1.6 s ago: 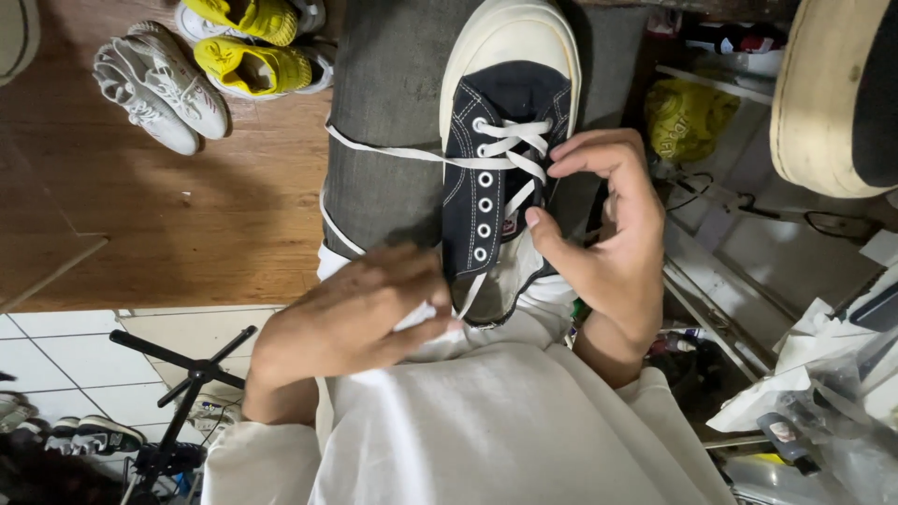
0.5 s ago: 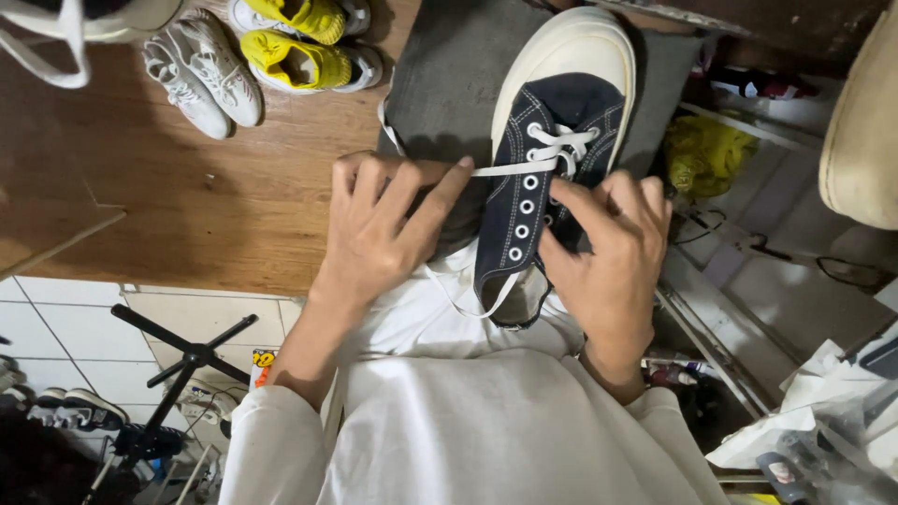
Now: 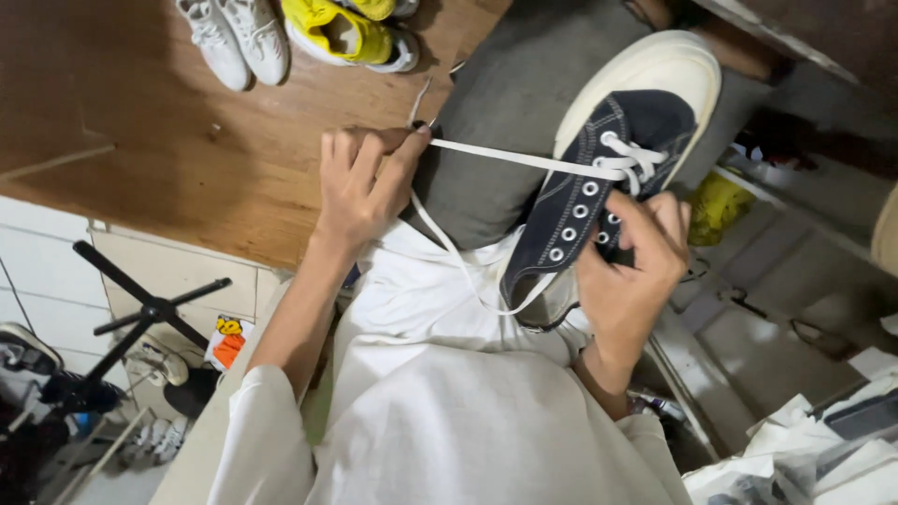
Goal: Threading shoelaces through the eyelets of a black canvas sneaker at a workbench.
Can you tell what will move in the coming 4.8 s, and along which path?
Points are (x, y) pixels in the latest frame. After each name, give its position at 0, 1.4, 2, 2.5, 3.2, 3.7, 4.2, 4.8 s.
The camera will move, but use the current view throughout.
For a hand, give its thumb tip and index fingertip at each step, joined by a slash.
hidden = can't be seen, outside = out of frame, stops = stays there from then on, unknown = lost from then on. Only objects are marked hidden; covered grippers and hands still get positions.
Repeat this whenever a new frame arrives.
white flat shoelace: (606, 166) (611, 162) (630, 157) (633, 162) (635, 164) (610, 167) (652, 157) (656, 157)
left hand: (413, 142)/(424, 135) (362, 145)/(355, 142) (588, 179)/(590, 165) (605, 184)/(600, 176) (602, 211)/(593, 203) (606, 200)/(557, 207) (559, 159)/(554, 118) (569, 165)/(557, 147)
right hand: (593, 226)/(594, 198) (588, 204)/(589, 197) (598, 204)/(597, 195) (613, 196)/(604, 196) (669, 260)/(670, 263) (716, 301)/(725, 300) (709, 253)/(723, 243) (630, 202)/(649, 195)

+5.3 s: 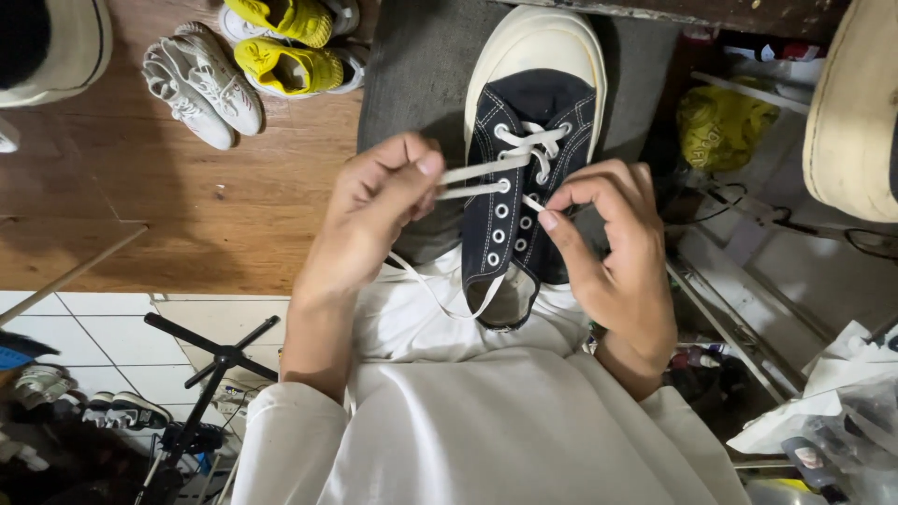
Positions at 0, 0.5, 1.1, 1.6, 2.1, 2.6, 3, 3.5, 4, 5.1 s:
black canvas sneaker with cream toe cap: (528, 166) (529, 169) (528, 173) (528, 173) (528, 173) (528, 173) (552, 164) (542, 160) (543, 154) (579, 144)
white flat shoelace: (526, 151) (530, 158) (528, 159) (528, 159) (528, 159) (528, 159) (528, 159) (560, 143) (556, 147) (552, 143)
left hand: (445, 180)/(431, 195) (511, 233)/(455, 186) (501, 263)/(480, 212) (523, 324)/(480, 274) (451, 253)/(406, 227) (504, 287)/(480, 197) (437, 209)/(465, 177) (469, 260)/(458, 233) (440, 212)/(437, 205) (505, 199)/(522, 191)
right hand: (549, 209)/(557, 214) (627, 256)/(631, 257) (639, 264)/(661, 259) (556, 326)/(569, 290) (680, 245)/(703, 254) (521, 283)/(563, 204) (553, 261)/(576, 239) (539, 255)/(592, 214) (586, 192)/(583, 184) (650, 232)/(649, 226)

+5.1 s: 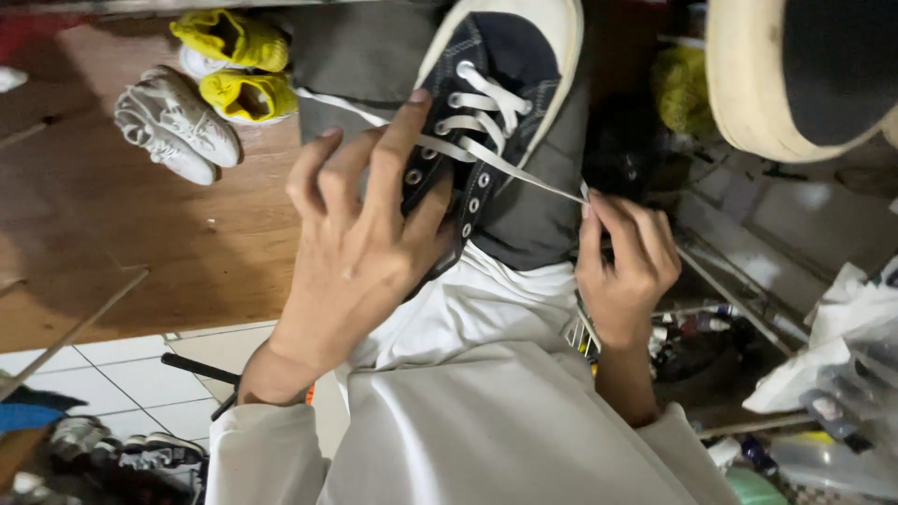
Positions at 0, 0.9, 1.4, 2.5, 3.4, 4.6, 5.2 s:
black canvas sneaker with cream toe cap: (488, 126) (476, 133) (473, 125) (480, 147) stops
white flat shoelace: (480, 129) (430, 140) (397, 144) (477, 136) (480, 137) (474, 139) (465, 137)
left hand: (424, 193)/(441, 182) (469, 221)/(491, 191) (480, 214)/(468, 202) (477, 208)/(488, 186) (274, 276)/(282, 274) (470, 218)/(455, 217) (459, 273)/(440, 277)
right hand: (592, 203)/(591, 197) (602, 172)/(598, 163) (583, 150)/(578, 143) (515, 183)/(537, 190) (502, 203)/(524, 206) (572, 182)/(550, 198) (500, 215)/(530, 188)

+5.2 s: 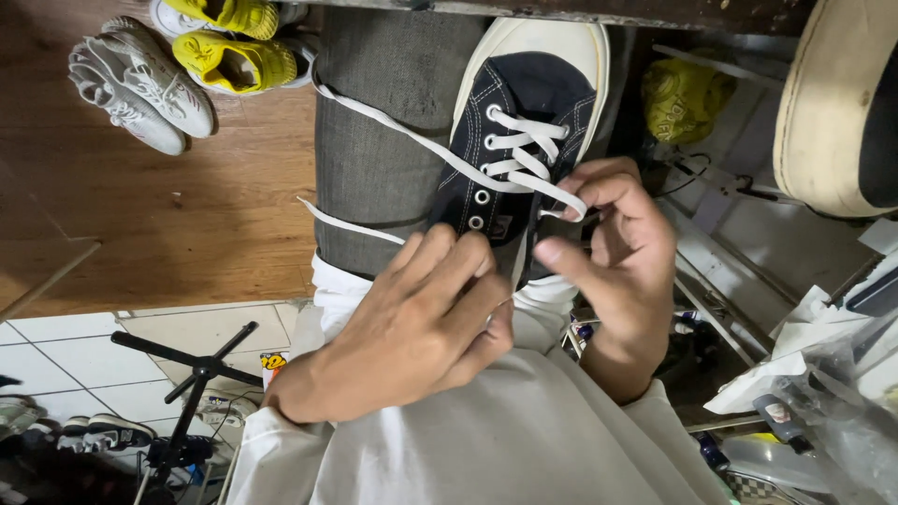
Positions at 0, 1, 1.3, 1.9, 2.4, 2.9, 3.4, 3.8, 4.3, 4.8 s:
white flat shoelace: (522, 160) (515, 163) (508, 152) (492, 181) (496, 167) (508, 143) (499, 161) stops
left hand: (508, 301)/(487, 303) (422, 182)/(429, 188) (420, 230)/(453, 203) (273, 194)/(273, 185) (227, 196)/(226, 193) (282, 223)/(286, 211) (428, 202)/(403, 189) (437, 194)/(421, 192) stops
right hand: (543, 239)/(576, 214) (501, 217)/(510, 198) (482, 188)/(475, 194) (495, 217)/(506, 208) (457, 204)/(489, 205) (487, 156)/(521, 147) (504, 221)/(496, 216) (489, 263)/(504, 215) (470, 233)/(502, 236) (490, 221)/(484, 205)

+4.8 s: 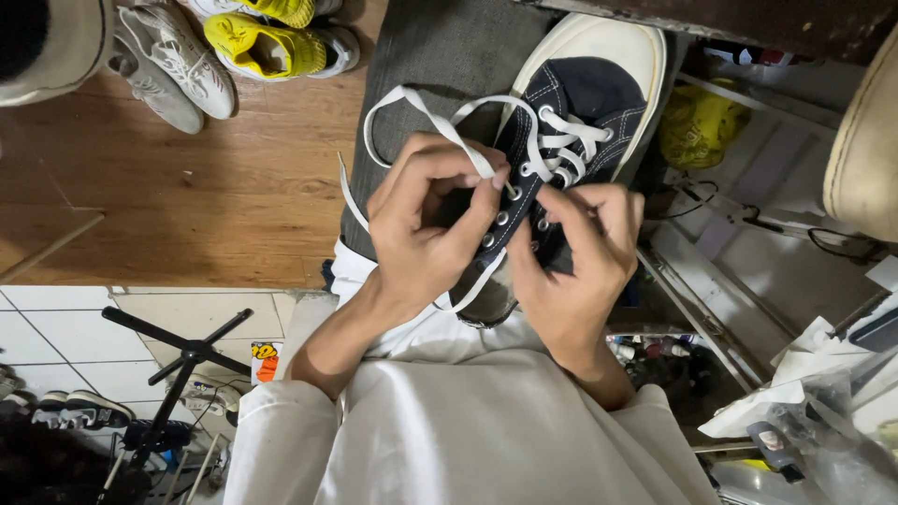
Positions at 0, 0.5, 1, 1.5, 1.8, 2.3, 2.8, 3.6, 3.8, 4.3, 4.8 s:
left hand: (497, 172)/(483, 176) (535, 240)/(530, 185) (476, 170)/(487, 157) (445, 145)/(430, 123) (453, 156)/(456, 160) (501, 229)/(485, 177) (523, 301)/(491, 286) (551, 364)/(516, 337) (502, 350)/(539, 327) (493, 349)/(566, 338) (505, 352)/(575, 355)
right hand: (537, 213)/(534, 195) (547, 244)/(535, 226) (659, 304)/(668, 304) (708, 275)/(711, 280) (694, 255)/(697, 259) (677, 213)/(686, 211) (598, 310)/(608, 294) (578, 377)/(622, 367) (576, 381)/(595, 367) (569, 378)/(577, 381) (568, 390)/(570, 397)

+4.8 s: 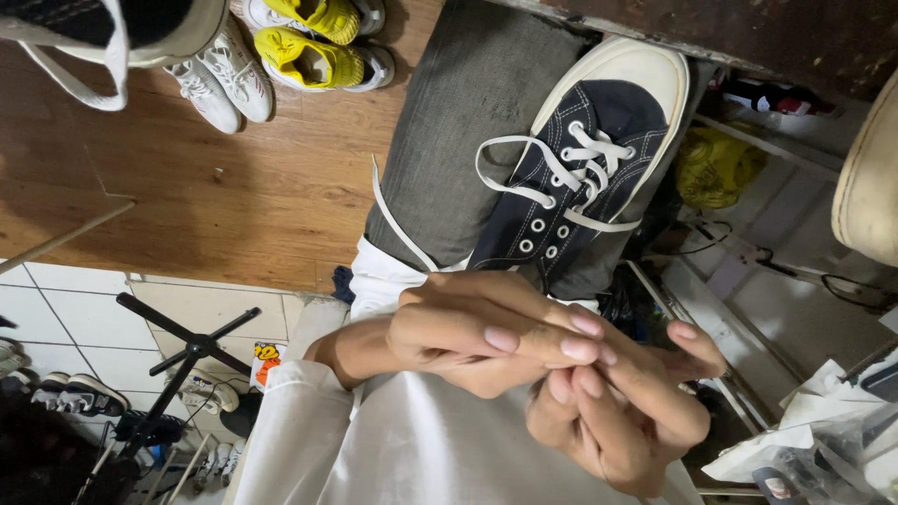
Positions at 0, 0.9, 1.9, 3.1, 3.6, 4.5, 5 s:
white flat shoelace: (586, 166) (586, 166) (586, 166) (593, 164) (605, 162) stops
left hand: (518, 346)/(586, 353) (571, 339)/(588, 330) (502, 243)/(515, 228) (529, 160)/(526, 113) (523, 147)/(523, 146) (501, 156)/(510, 141) (518, 175)/(542, 130)
right hand: (580, 376)/(582, 380) (576, 363)/(583, 367) (690, 309)/(727, 301) (576, 218)/(590, 219) (600, 242)/(607, 239) (645, 239)/(639, 239) (636, 242)/(634, 242)

